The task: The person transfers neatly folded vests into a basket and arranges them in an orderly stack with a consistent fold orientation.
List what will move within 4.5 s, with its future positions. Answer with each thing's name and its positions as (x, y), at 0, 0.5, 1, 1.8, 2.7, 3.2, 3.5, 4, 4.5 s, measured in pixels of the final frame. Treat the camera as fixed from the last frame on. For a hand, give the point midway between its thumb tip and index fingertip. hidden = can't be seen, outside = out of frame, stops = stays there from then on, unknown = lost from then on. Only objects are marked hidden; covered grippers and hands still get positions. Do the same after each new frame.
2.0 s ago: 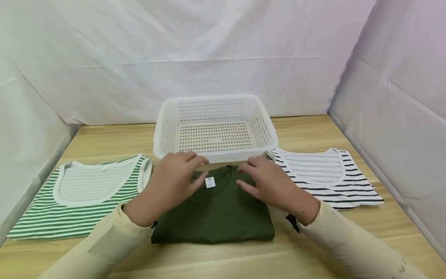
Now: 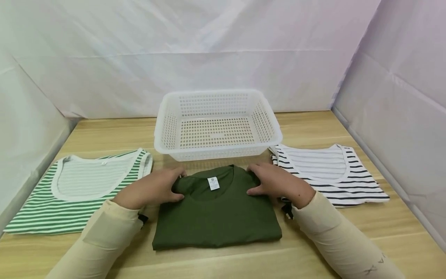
folded dark green top: (217, 209) (217, 210) (217, 211) (219, 210) (216, 207) (216, 208) (217, 209) (219, 204) (218, 179)
left hand: (183, 189) (188, 185) (190, 193) (192, 193) (189, 197) (186, 202) (180, 208) (189, 195) (182, 179)
right hand: (248, 185) (254, 192) (252, 190) (242, 196) (246, 201) (248, 205) (251, 206) (254, 198) (257, 176)

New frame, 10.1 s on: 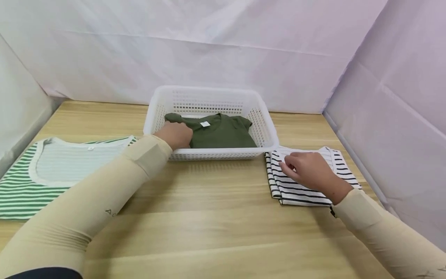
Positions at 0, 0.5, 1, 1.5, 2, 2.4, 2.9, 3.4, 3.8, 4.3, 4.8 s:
black and white striped vest: (311, 178) (311, 184) (300, 199) (274, 205) (244, 206) (231, 204) (221, 203) stops
left hand: (183, 145) (183, 146) (183, 147) (183, 146) (187, 137) (208, 123) (187, 174) (170, 183) (171, 181) (175, 182) (176, 180)
right hand: (288, 168) (285, 186) (273, 205) (250, 211) (220, 217) (211, 215) (199, 218) (234, 198) (262, 164) (255, 170) (253, 170)

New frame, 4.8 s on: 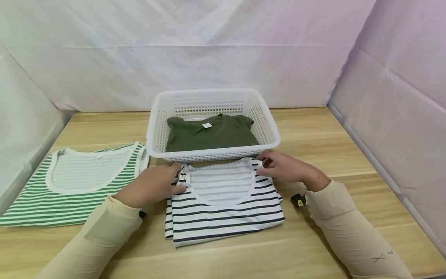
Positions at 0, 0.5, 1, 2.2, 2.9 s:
black and white striped vest: (224, 201) (223, 203) (222, 207) (224, 212) (217, 174)
left hand: (180, 182) (179, 189) (178, 191) (182, 203) (171, 174)
right hand: (257, 168) (256, 169) (254, 184) (256, 187) (257, 155)

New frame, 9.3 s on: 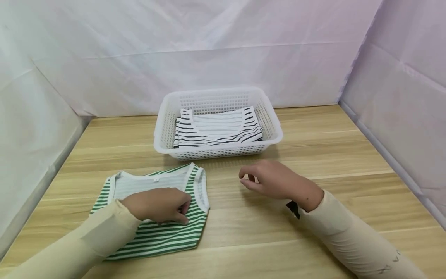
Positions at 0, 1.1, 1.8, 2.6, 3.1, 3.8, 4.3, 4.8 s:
green and white striped vest: (150, 213) (223, 210) stops
left hand: (184, 221) (259, 214) (220, 187) (190, 183) (187, 188) (185, 182) (189, 187) (193, 194)
right hand: (243, 184) (267, 167) (263, 169) (251, 169) (252, 173) (256, 174) (258, 177) (253, 178)

